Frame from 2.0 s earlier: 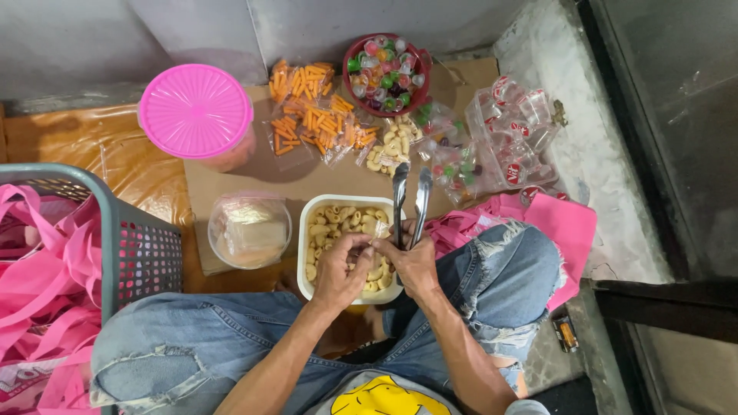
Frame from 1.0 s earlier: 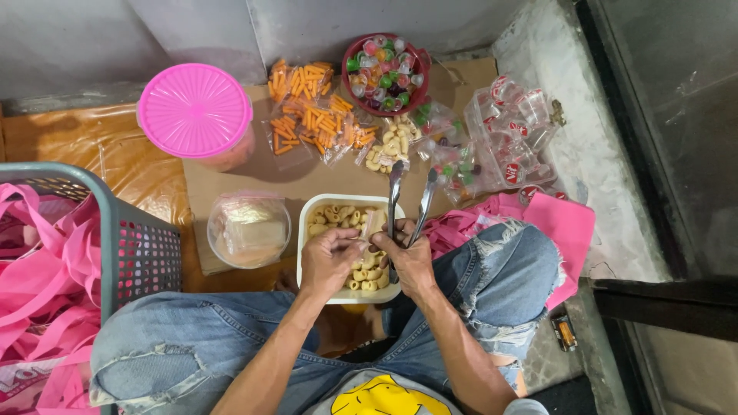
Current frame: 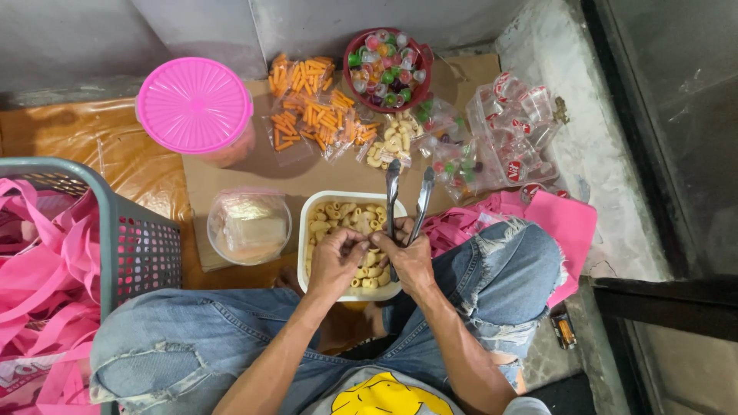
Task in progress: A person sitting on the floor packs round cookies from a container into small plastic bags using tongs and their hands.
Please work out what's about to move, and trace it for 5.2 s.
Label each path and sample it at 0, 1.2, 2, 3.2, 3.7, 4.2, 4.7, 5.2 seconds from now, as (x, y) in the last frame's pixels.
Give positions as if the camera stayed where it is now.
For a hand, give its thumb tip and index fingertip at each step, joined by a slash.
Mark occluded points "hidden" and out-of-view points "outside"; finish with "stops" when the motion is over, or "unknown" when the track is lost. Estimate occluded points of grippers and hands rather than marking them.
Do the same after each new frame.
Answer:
metal tongs: (406, 216) (407, 215) (405, 216) (437, 217) (385, 229) (364, 240) (354, 236) (346, 248)
small clear plastic bag: (362, 227) (362, 229) (365, 233) (374, 219) (344, 237) (295, 219) (334, 223) (287, 214)
left hand: (367, 244)/(369, 241) (369, 249)/(365, 237) (373, 252)/(361, 241) (379, 247)/(356, 242) (328, 215)/(338, 200) (264, 203)/(289, 191) (369, 229)/(356, 216) (294, 195)/(299, 198)
right hand: (373, 236)/(383, 229) (376, 237)/(387, 227) (381, 237)/(389, 229) (401, 224)/(413, 217) (357, 252)/(363, 244) (373, 258)/(373, 248) (361, 252)/(372, 245) (355, 276)/(361, 249)

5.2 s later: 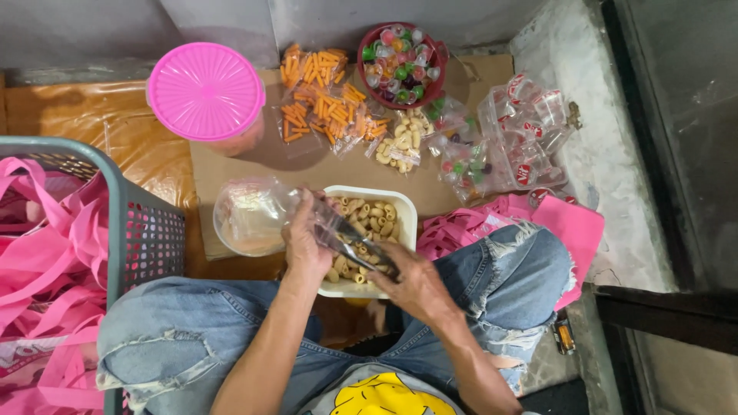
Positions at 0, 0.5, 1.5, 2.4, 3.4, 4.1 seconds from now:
metal tongs: (356, 246) (382, 267) (395, 251) (389, 261) (371, 243) (386, 274)
small clear plastic bag: (297, 209) (292, 209) (301, 211) (304, 213) (316, 218) (298, 213)
left hand: (306, 190)/(310, 193) (266, 186)/(279, 182) (270, 187)/(295, 191) (278, 191)/(299, 192) (295, 193)/(319, 194) (272, 188)/(290, 193)
right hand: (365, 275)/(371, 248) (395, 270)/(386, 261) (407, 270)/(405, 255) (396, 282)/(399, 272) (383, 270)/(387, 241) (384, 297)/(378, 270)

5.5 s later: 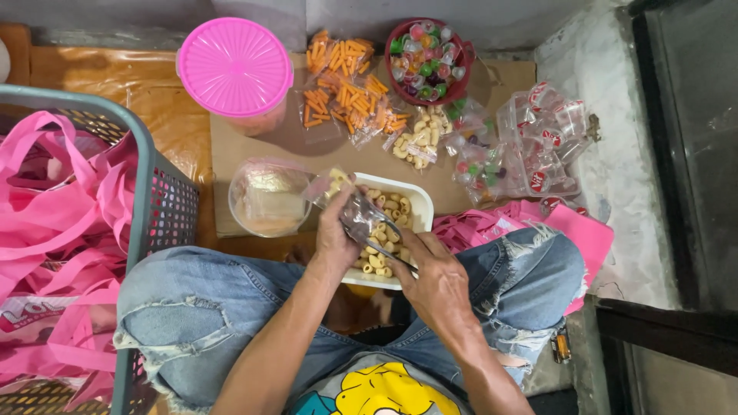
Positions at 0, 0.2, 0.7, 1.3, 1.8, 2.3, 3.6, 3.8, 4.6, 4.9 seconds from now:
metal tongs: (386, 239) (400, 247) (382, 263) (417, 252) (382, 226) (388, 227) (418, 249) (396, 230) (401, 205) (408, 214)
small clear plastic bag: (343, 201) (329, 192) (327, 189) (323, 190) (344, 202) (346, 197) (321, 188) (339, 197) (326, 191) (321, 190)
left hand: (348, 184)/(355, 179) (322, 172)/(333, 173) (313, 168)/(322, 177) (304, 166)/(316, 169) (333, 181)/(353, 184) (354, 182)/(367, 180) (311, 169)/(320, 167) (345, 181)/(350, 177) (325, 178)/(329, 177) (319, 175)/(324, 175)
right hand: (391, 265)/(400, 234) (406, 275)/(417, 246) (380, 272)/(386, 266) (426, 270)/(420, 251) (387, 253)/(392, 224) (390, 243)/(398, 218) (425, 278)/(431, 247) (404, 258)/(413, 229) (408, 220)/(409, 211) (420, 224)/(416, 217)

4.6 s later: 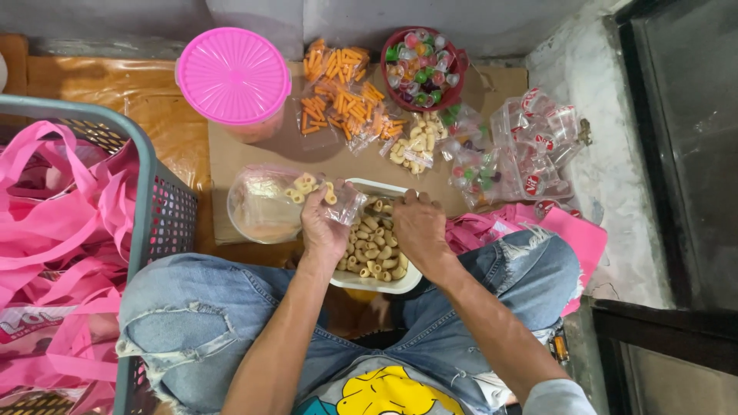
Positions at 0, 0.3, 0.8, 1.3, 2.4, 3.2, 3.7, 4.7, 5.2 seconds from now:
metal tongs: (400, 210) (407, 218) (387, 235) (394, 238) (403, 241) (391, 230) (394, 229) (418, 244) (399, 228)
left hand: (326, 184)/(329, 183) (319, 180)/(324, 180) (329, 182)/(342, 183) (338, 185)/(348, 180) (324, 183)/(334, 173) (333, 186)/(345, 181) (338, 186)/(350, 176) (327, 182)/(328, 178) (344, 185)/(351, 180)
right hand: (407, 224)/(407, 215) (418, 228)/(415, 221) (398, 259)/(400, 235) (403, 264)/(410, 237) (405, 258)/(412, 246) (394, 256)/(401, 224) (403, 257)/(408, 228) (428, 260)/(428, 248) (405, 253)/(411, 227)

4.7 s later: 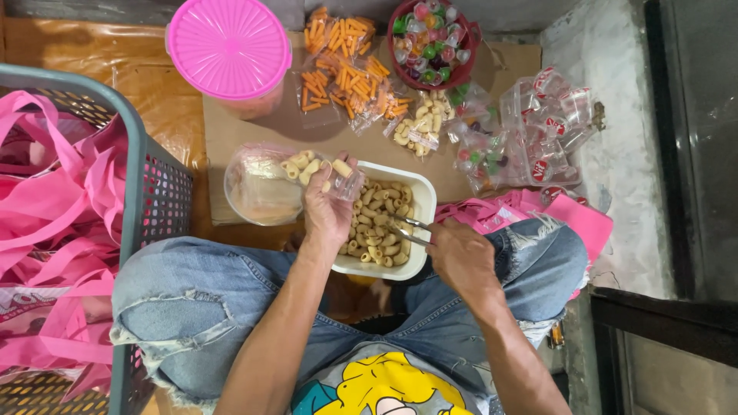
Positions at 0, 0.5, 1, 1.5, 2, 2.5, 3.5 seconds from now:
metal tongs: (421, 233) (403, 217) (436, 243) (416, 248) (418, 253) (398, 219) (421, 253)
small clear plastic bag: (323, 173) (335, 178) (331, 178) (329, 178) (329, 178) (339, 183) (331, 175)
left hand: (327, 166)/(329, 161) (346, 171)/(353, 164) (337, 171)/(340, 162) (338, 170)/(342, 165) (336, 169)/(339, 164) (344, 174)/(355, 166) (331, 165)/(337, 158)
right hand: (431, 250)/(431, 237) (409, 244)/(415, 217) (446, 267)/(442, 245) (428, 252)/(429, 253) (438, 258)/(435, 265) (405, 246)/(405, 233) (432, 275)/(426, 254)

